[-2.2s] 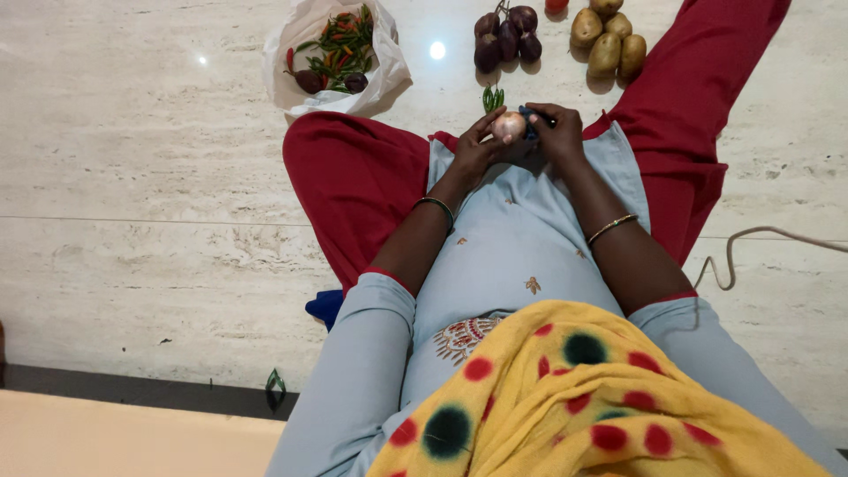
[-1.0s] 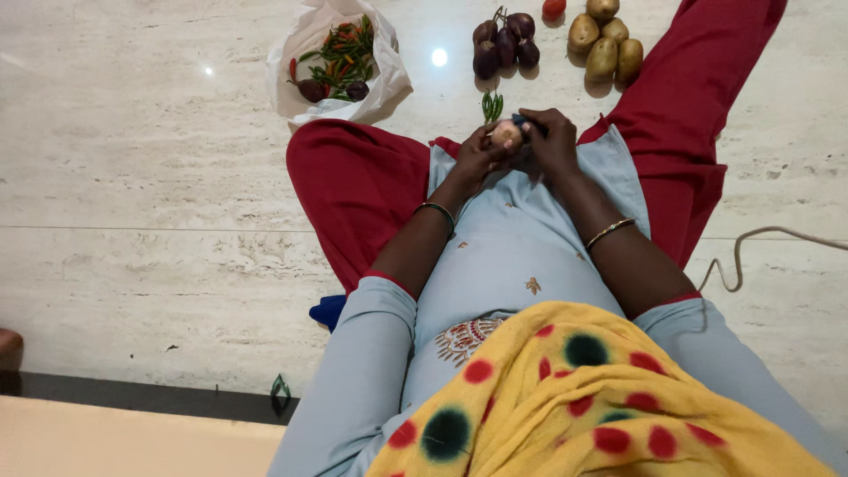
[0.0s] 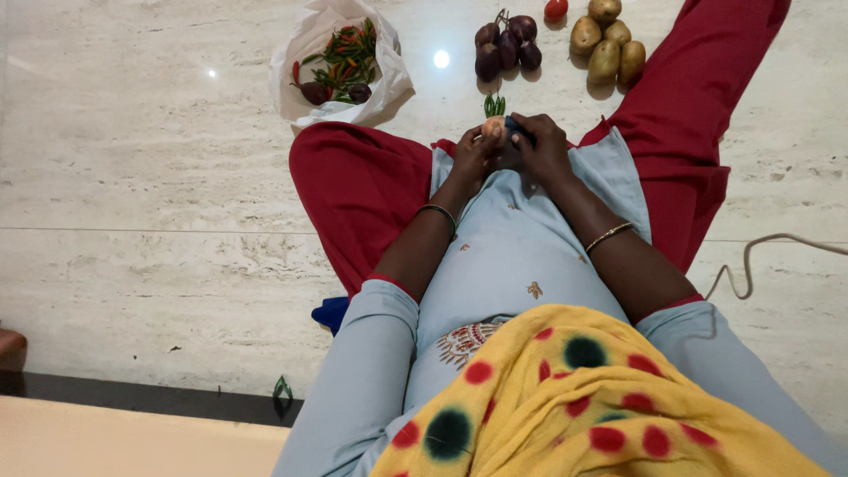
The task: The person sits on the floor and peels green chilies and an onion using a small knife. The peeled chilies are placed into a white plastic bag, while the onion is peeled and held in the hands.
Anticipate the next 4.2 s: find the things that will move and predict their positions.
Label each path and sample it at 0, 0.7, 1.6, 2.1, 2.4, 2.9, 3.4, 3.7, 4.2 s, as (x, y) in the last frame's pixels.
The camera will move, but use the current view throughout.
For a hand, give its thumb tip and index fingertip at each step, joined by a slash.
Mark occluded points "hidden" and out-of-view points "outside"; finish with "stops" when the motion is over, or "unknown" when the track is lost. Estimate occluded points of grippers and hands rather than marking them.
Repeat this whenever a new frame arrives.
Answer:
left hand: (495, 131)/(491, 127) (496, 131)/(490, 126) (505, 141)/(496, 118) (500, 136)/(490, 117) (507, 142)/(501, 116) (496, 130)/(491, 117) (504, 132)/(496, 110) (506, 140)/(499, 119) (498, 129)/(492, 112)

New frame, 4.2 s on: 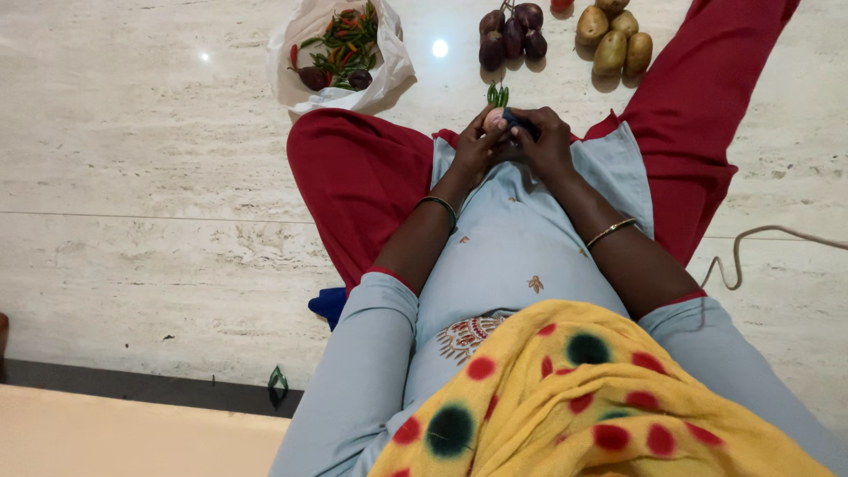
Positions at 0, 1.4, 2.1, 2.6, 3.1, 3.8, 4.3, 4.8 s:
pinkish onion: (496, 121) (503, 118) (503, 115) (506, 123) (514, 122) (510, 131) stops
small dark blue cloth: (514, 119) (525, 109) (529, 117) (524, 109) (535, 104) (524, 124) (510, 125) (519, 125)
left hand: (500, 123)/(494, 106) (502, 122)/(503, 113) (506, 127)/(494, 101) (491, 113)/(503, 115) (507, 126)/(509, 112) (516, 141)/(512, 121) (510, 137)/(501, 107) (513, 140)/(504, 111)
right hand: (516, 132)/(515, 113) (534, 116)/(526, 99) (541, 127)/(522, 114) (536, 116)/(523, 103) (541, 109)/(534, 95) (527, 125)/(513, 114) (523, 133)/(511, 120) (526, 129)/(515, 113)

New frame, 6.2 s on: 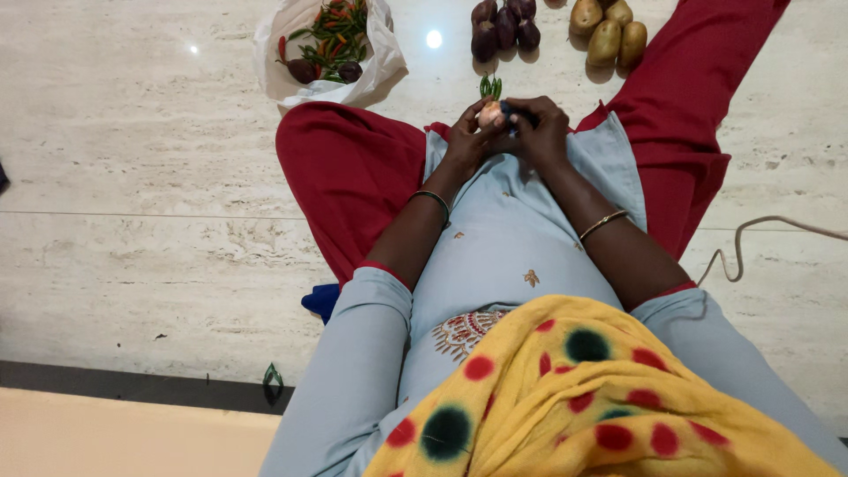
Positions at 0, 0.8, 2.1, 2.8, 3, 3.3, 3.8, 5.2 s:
pinkish onion: (492, 115) (514, 118) (513, 122) (515, 115) (509, 110) (510, 122) (507, 116) (499, 112)
small dark blue cloth: (510, 111) (533, 105) (533, 106) (537, 108) (528, 114) (532, 117) (525, 119) (519, 122)
left hand: (500, 121)/(492, 97) (508, 128)/(509, 103) (507, 131)/(504, 108) (516, 127)/(509, 102) (517, 120)/(511, 84) (516, 135)/(506, 104) (511, 131)/(501, 98) (512, 123)/(501, 95)
right hand: (513, 119)/(510, 101) (534, 105)/(531, 94) (532, 107)/(530, 95) (537, 101)/(533, 91) (532, 122)/(531, 102) (532, 118)/(528, 104) (529, 124)/(530, 106) (522, 127)/(523, 110)

